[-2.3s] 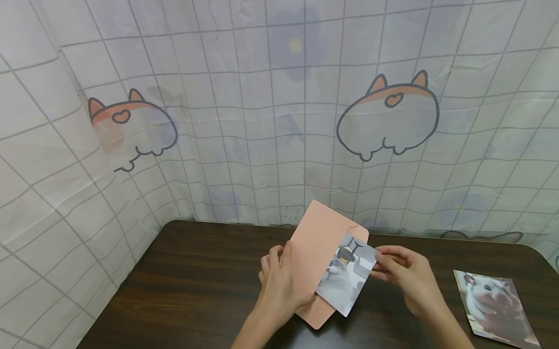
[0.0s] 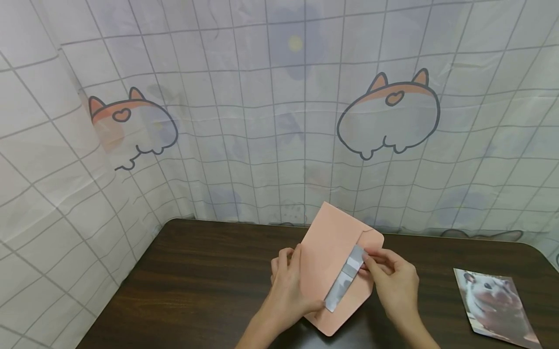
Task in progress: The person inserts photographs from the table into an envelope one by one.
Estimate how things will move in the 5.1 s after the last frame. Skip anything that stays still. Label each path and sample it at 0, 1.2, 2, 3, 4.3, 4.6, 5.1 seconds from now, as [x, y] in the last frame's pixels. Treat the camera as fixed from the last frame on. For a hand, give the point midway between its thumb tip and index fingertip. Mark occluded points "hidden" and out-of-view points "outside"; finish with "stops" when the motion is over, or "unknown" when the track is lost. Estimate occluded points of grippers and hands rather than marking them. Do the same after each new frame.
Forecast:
gray cat photo: [344, 278] [348, 281] [345, 275] [340, 279] [345, 279] [342, 277] [335, 271]
right hand: [359, 248] [360, 248] [360, 246] [372, 239] [419, 231] [429, 233] [443, 233]

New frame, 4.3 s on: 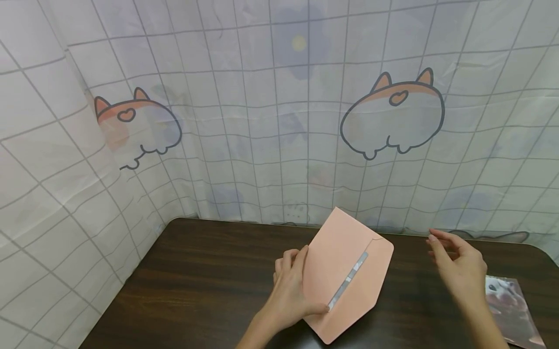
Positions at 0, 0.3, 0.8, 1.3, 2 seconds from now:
pink envelope: [345, 273] [340, 271] [333, 266] [326, 262] [320, 258]
gray cat photo: [348, 279] [345, 277] [337, 271] [330, 265] [325, 262]
left hand: [317, 271] [314, 269] [307, 265] [301, 262] [297, 259]
right hand: [423, 232] [433, 233] [447, 234] [465, 235] [468, 247]

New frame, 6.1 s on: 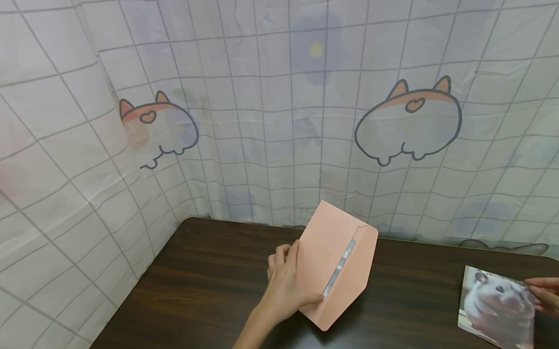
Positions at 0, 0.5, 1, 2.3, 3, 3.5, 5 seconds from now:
hamster photo: hidden hidden [473, 297] [445, 293] [431, 293] [421, 292] [385, 295]

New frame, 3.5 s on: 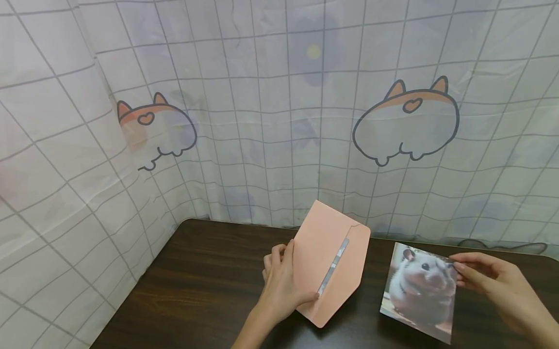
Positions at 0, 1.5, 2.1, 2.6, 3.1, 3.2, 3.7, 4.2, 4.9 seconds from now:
pink envelope: [329, 263] [335, 264] [337, 264] stops
gray cat photo: [333, 267] [339, 270] [338, 276] [335, 285] hidden hidden hidden hidden hidden
hamster photo: [420, 292] [384, 295] [377, 293] [371, 290] [365, 285] [364, 283] [361, 279] [361, 278] [358, 276]
left hand: [304, 263] [309, 264] [311, 265] [312, 266] stops
right hand: [444, 261] [404, 261] [397, 259] [393, 259] [389, 256] [388, 255] [382, 254] [381, 254] [379, 251]

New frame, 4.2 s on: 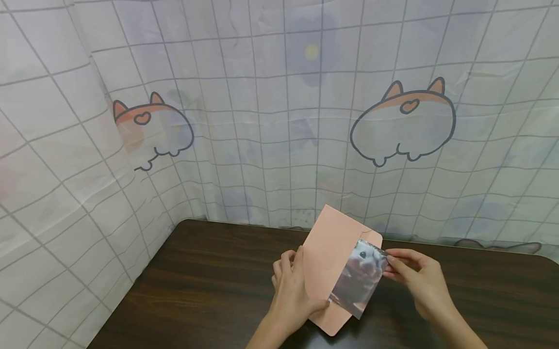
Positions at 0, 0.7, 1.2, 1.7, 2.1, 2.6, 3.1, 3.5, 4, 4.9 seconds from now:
right hand: [379, 254] [376, 252] [374, 250] [369, 248] [369, 246] [368, 246] [365, 245] stops

